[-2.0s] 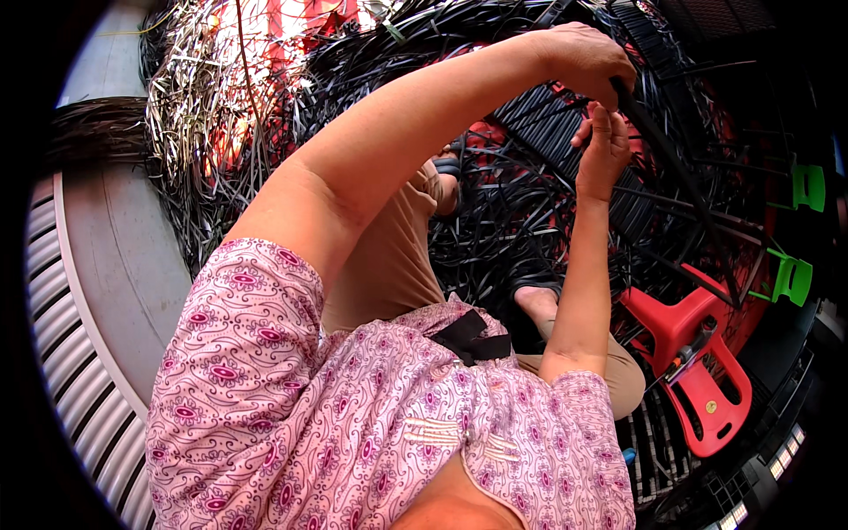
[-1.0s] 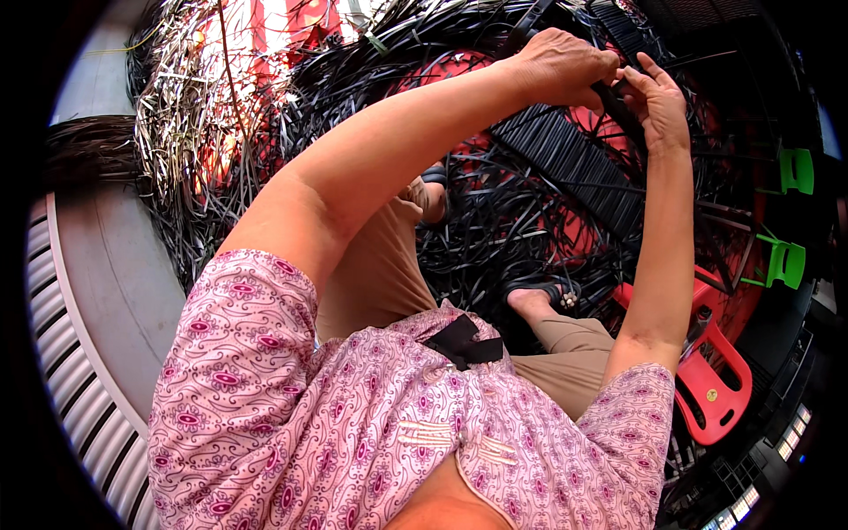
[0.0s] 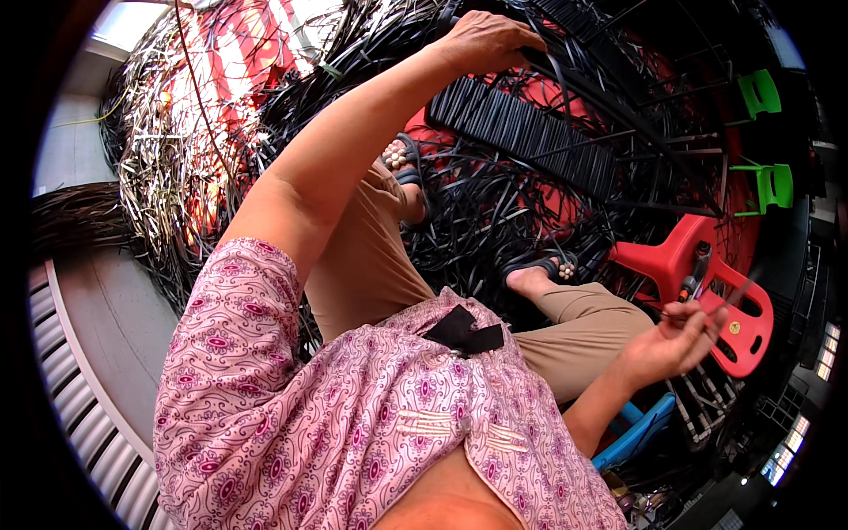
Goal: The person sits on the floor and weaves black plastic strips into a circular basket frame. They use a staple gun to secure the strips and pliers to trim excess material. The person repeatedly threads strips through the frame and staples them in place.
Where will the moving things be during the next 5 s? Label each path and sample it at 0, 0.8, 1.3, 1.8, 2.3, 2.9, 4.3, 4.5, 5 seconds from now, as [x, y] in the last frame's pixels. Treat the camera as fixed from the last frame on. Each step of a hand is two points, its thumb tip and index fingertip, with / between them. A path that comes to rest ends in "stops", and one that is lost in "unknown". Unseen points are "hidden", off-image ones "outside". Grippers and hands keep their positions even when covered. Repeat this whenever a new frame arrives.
black metal basket frame with woven panel: [563, 122] [603, 157] [606, 157] [607, 151] [608, 149] [595, 135] [628, 149] [625, 135] [618, 139]
long black plastic strip: hidden hidden [665, 437] [671, 447] [575, 345] [563, 341] [574, 351] [575, 336] [601, 335]
left hand: [531, 64]/[545, 46] [547, 100]/[560, 81] [522, 77]/[528, 56] [511, 65]/[519, 47] [523, 61]/[531, 43] [521, 63]/[539, 44] [546, 27]/[532, 47] [541, 28]/[528, 40] [544, 39]/[530, 39]
right hand: [705, 313]/[721, 302] [549, 335]/[547, 321] [672, 441]/[674, 439] [666, 446]/[664, 443] [376, 307]/[379, 294] [440, 283]/[440, 270] [558, 58]/[543, 54] [533, 50]/[518, 52] [575, 225]/[587, 209]

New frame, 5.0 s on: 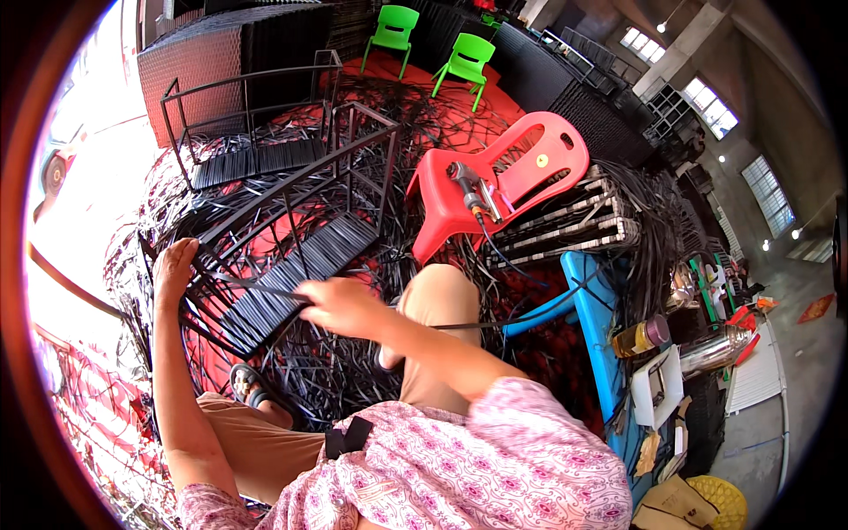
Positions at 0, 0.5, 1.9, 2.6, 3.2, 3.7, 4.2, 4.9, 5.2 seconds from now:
black metal basket frame with woven panel: [292, 228] [296, 226] [248, 263] [248, 265] [240, 265] [242, 262] stops
long black plastic strip: [431, 327] [403, 353] [218, 256] [222, 262] [213, 254] [214, 250] stops
left hand: [194, 242]/[194, 247] [195, 240]/[196, 243] [194, 217]/[198, 207] [200, 249]/[200, 238] [196, 246]/[191, 236] stops
right hand: [307, 314]/[304, 296] [482, 444]/[484, 433] [212, 261]/[212, 250] [217, 249]/[220, 256] stops

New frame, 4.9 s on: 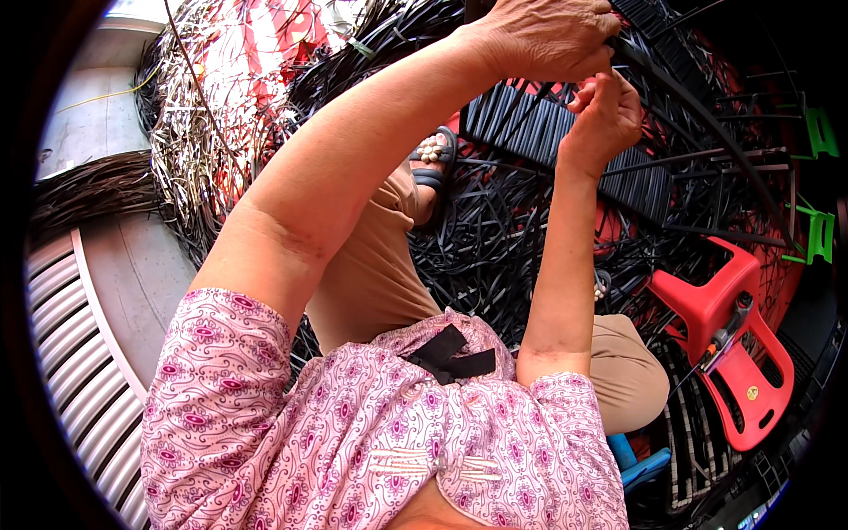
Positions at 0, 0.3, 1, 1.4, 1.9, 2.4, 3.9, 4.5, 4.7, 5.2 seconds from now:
black metal basket frame with woven panel: [631, 140] [632, 141] [632, 143] [632, 143] [651, 159] [663, 153] [599, 122] [593, 123] [592, 125] [618, 135]
gray pneumatic staple gun: [731, 327] [731, 327] [731, 327] [731, 327] [731, 327] [729, 324] [624, 177] [623, 164] [618, 166] [693, 202]
long black plastic strip: [610, 72] [610, 71] [611, 73] [610, 73] [548, 248] [611, 153] [505, 257] [508, 252] [507, 253] [517, 269]
left hand: [601, 48]/[594, 28] [602, 50]/[596, 29] [605, 52]/[594, 32] [605, 51]/[594, 31] [604, 40]/[604, 21] [621, 67]/[621, 44] [609, 53]/[598, 38] stops
right hand: [607, 67]/[598, 76] [607, 66]/[595, 74] [605, 67]/[596, 76] [604, 68]/[596, 76] [602, 212]/[602, 192] [720, 327]/[725, 335] [632, 209]/[665, 169] [628, 196]/[663, 157] [631, 192]/[659, 156] [674, 236]/[705, 215]

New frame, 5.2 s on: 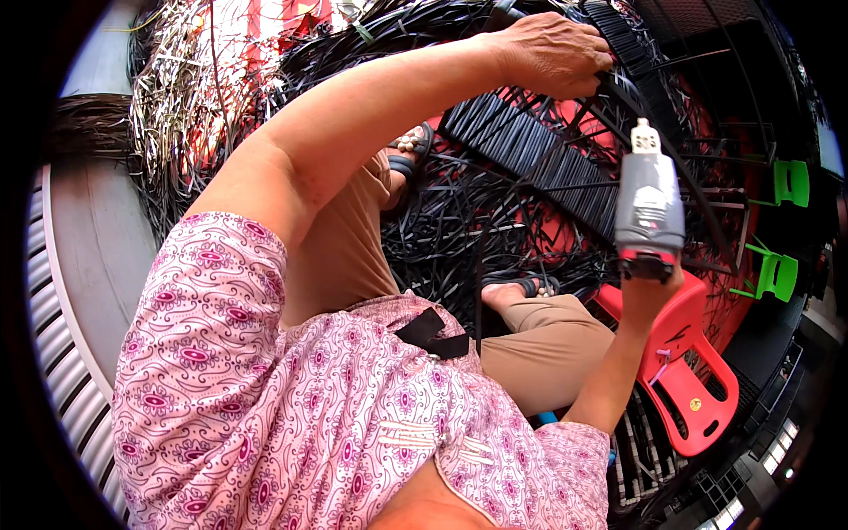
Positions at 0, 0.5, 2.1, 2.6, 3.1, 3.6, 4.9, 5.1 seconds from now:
black metal basket frame with woven panel: [590, 146] [607, 169] [588, 155] [580, 161] [578, 162] [572, 157] [572, 107] [557, 110]
gray pneumatic staple gun: [649, 205] [687, 332] [667, 347] stops
long black plastic strip: [484, 252] [514, 225] [729, 86] [605, 107] [612, 83] [602, 99] [547, 119] [539, 117]
left hand: [594, 81]/[593, 66] [580, 93]/[585, 67] [599, 105]/[595, 88] [591, 102]/[590, 80] [578, 95]/[582, 80] [580, 98]/[576, 79] [488, 40]/[476, 37] [485, 66]/[475, 70]
right hand: [629, 238]/[658, 222] [669, 339]/[680, 344] unknown

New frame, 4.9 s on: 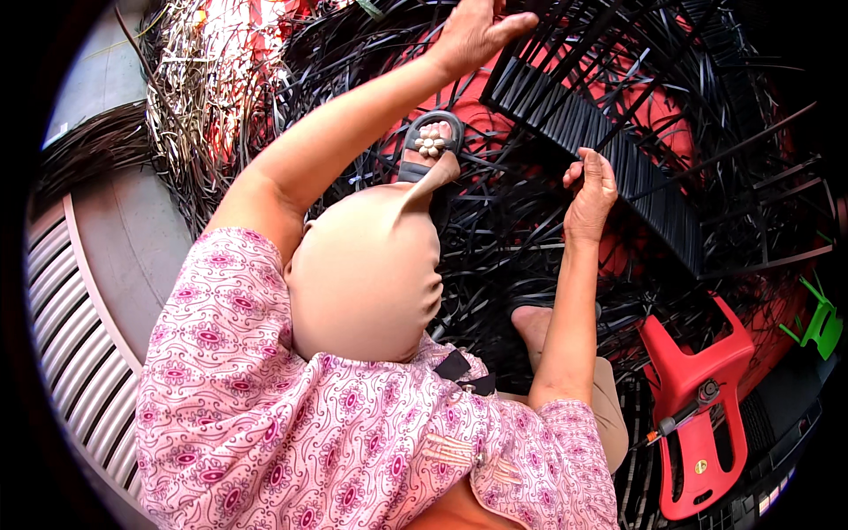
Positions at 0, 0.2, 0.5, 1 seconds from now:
black metal basket frame with woven panel: [649, 126] [627, 119] [626, 122] [625, 128]
long black plastic strip: [612, 135] [602, 131] [594, 127] [575, 132]
left hand: [527, 15]/[510, 10] [528, 49]/[517, 52] [519, 42]/[518, 60] [515, 46]/[523, 52]
right hand: [594, 151]/[581, 152] [590, 147]/[576, 147] [590, 138]/[576, 139] [568, 144]/[555, 145]

